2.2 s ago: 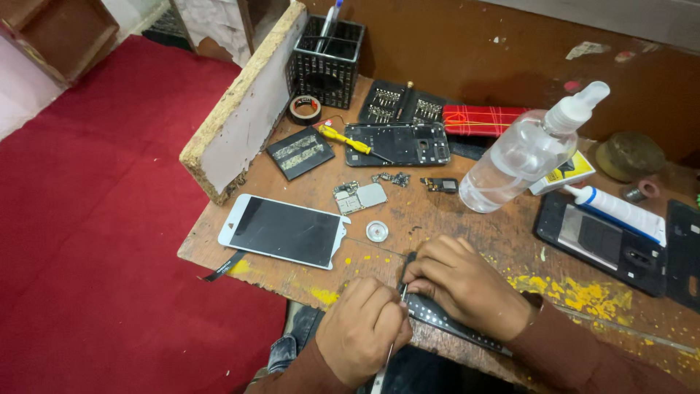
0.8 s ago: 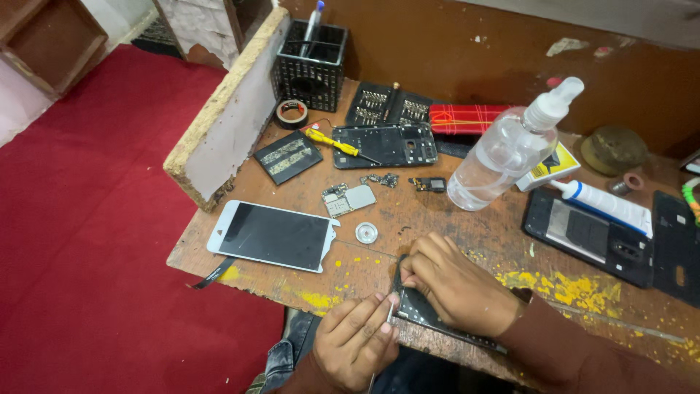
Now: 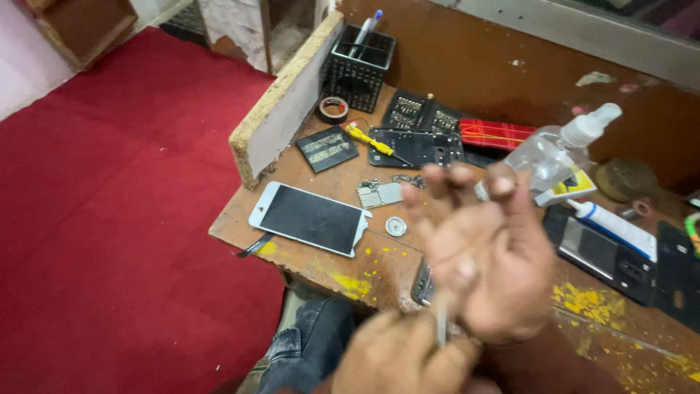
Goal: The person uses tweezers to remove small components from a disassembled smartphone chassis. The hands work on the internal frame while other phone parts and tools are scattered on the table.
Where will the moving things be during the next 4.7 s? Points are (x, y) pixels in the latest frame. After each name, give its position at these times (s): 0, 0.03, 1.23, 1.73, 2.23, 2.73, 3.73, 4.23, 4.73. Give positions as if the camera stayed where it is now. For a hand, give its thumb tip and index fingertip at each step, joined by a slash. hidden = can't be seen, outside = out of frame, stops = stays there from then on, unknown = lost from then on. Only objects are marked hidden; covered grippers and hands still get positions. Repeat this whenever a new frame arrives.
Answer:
metal tweezers: (441, 326) (430, 318) (396, 326) (398, 325) (432, 299) (375, 298) (396, 324) stops
left hand: (485, 373)/(452, 340) (491, 375)/(445, 340) (423, 324)/(413, 298) (423, 318)/(414, 295) (468, 314)/(477, 226) (401, 277)/(411, 248) (423, 307)/(416, 298) (423, 308)/(415, 299) (422, 302)/(414, 294)
right hand: (526, 191)/(502, 206) (520, 190)/(493, 205) (426, 220)/(424, 205) (442, 247)/(440, 233) (451, 268)/(447, 237) (443, 288)/(436, 262) (458, 348)/(435, 263) (459, 348)/(438, 265) (458, 349)/(442, 268)

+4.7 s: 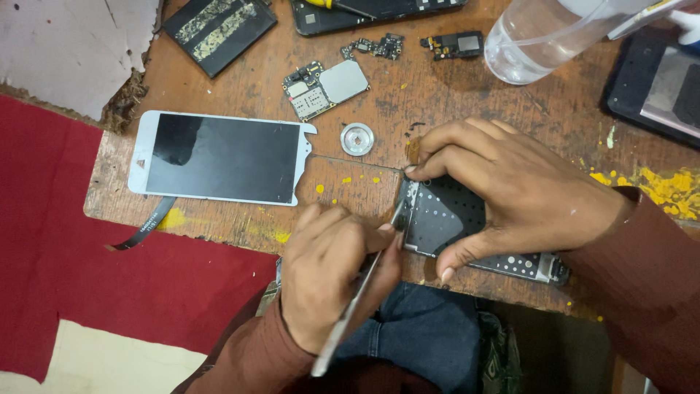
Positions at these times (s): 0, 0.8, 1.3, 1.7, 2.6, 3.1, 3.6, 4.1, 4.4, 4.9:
metal tweezers: (359, 289) (354, 295) (365, 293) (369, 295) (369, 296) (368, 296) (366, 298) (369, 298) (368, 298) (329, 320)
black perforated phone chassis: (481, 230) (469, 230) (470, 230) (470, 230) (468, 228) (469, 228) (463, 226) (471, 226) (468, 227) (476, 225)
left hand: (395, 242)/(377, 241) (396, 253)/(377, 253) (400, 279)/(386, 263) (396, 268)/(387, 264) (396, 268)/(386, 264) (387, 261)/(387, 261) (386, 266)/(386, 261) (387, 266)/(387, 261) (385, 260)/(384, 262) (360, 304)/(354, 270)
right hand: (453, 289)/(426, 175) (413, 229)/(411, 198) (413, 223)/(416, 198) (411, 213)/(418, 190) (420, 187)/(432, 171) (422, 168)/(436, 156) (451, 120)/(471, 120) (453, 120)/(441, 111) (447, 126)/(443, 112) (452, 296)/(408, 168)

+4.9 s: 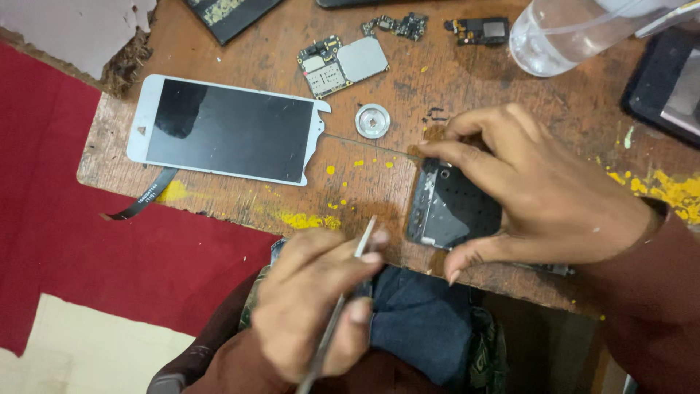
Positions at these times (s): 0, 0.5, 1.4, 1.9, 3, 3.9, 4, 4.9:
metal tweezers: (338, 304) (358, 310) (383, 264) (376, 260) (369, 266) (378, 268) stops
left hand: (371, 289)/(367, 254) (394, 273)/(379, 268) (419, 226)/(398, 225) (414, 221)/(392, 223) (409, 235)/(388, 235) (418, 240)/(397, 238) (413, 245)/(393, 240) (410, 246)/(392, 241)
right hand: (461, 287)/(425, 153) (459, 286)/(428, 159) (451, 281)/(443, 142) (455, 282)/(444, 150) (454, 287)/(436, 164) stops

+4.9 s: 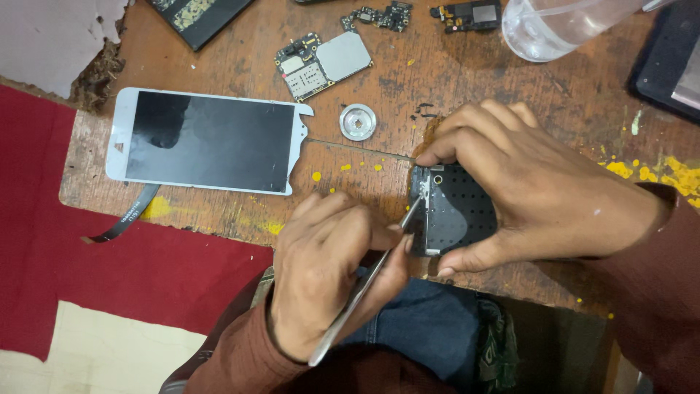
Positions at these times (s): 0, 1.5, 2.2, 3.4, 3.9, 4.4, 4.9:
metal tweezers: (366, 280) (374, 284) (378, 286) (374, 289) (380, 282) (377, 286) (377, 288)

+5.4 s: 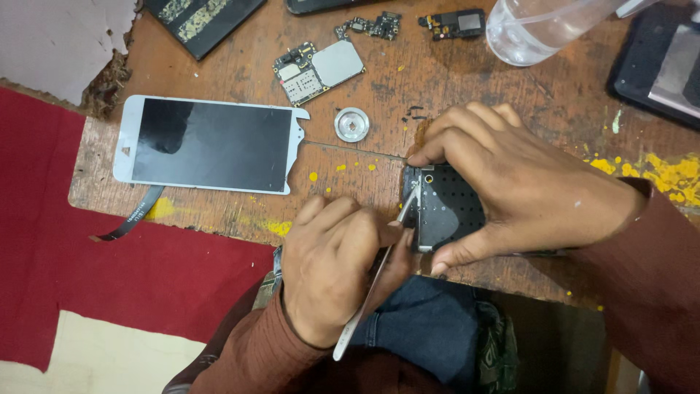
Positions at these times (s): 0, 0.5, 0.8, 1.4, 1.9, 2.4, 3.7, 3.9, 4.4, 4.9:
metal tweezers: (376, 271) (377, 270) (376, 271) (359, 277) (351, 282) (347, 277) (421, 282) (428, 264) (422, 222) (430, 222)
black perforated phone chassis: (485, 208) (485, 208) (485, 208) (486, 210) (488, 213) (488, 213) (489, 260) (478, 264) (440, 221) (452, 215)
left hand: (406, 238)/(388, 238) (404, 240)/(390, 238) (405, 237)/(387, 240) (401, 247)/(378, 241) (401, 259)/(365, 248) (398, 242)/(373, 231) (463, 288)/(449, 228) (463, 262)/(466, 207) (420, 220)/(481, 178) (482, 200)/(463, 187)
right hand: (445, 285)/(426, 160) (446, 287)/(424, 161) (445, 289)/(424, 161) (429, 225)/(412, 172) (463, 122)/(470, 106) (495, 85)/(483, 75) (461, 366)/(508, 279) (436, 376)/(458, 311) (420, 318)/(401, 285) (543, 229)/(516, 137)

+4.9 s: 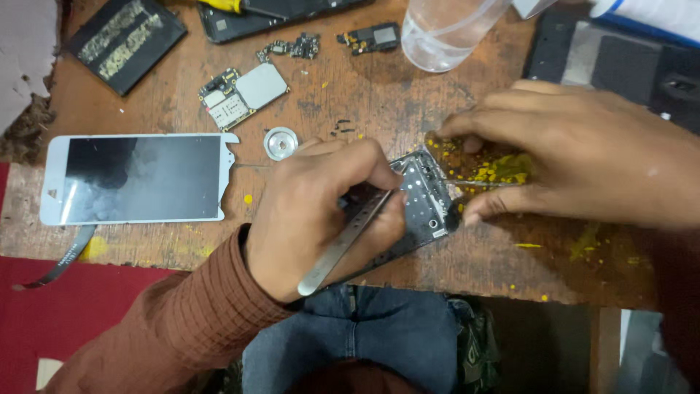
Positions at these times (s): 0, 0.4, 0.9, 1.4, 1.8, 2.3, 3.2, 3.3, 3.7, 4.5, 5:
metal tweezers: (352, 230) (359, 228) (363, 227) (366, 235) (367, 235) (359, 242) (373, 244) (373, 242) stops
black perforated phone chassis: (374, 221) (375, 235) (376, 234) (378, 235) (378, 235) (379, 235) (379, 231) stops
left hand: (402, 203)/(379, 193) (413, 206)/(389, 197) (414, 205)/(386, 200) (416, 213)/(389, 196) (418, 212)/(391, 196) (419, 232)/(391, 216) (415, 220)/(395, 197) (414, 219)/(397, 197) (417, 215)/(398, 198) (417, 228)/(398, 206) (412, 213)/(392, 193)
right hand: (483, 223)/(449, 137) (470, 246)/(433, 169) (474, 245)/(442, 167) (477, 240)/(446, 167) (474, 243)/(443, 167) (472, 245)/(440, 169) (475, 238)/(449, 166) stops

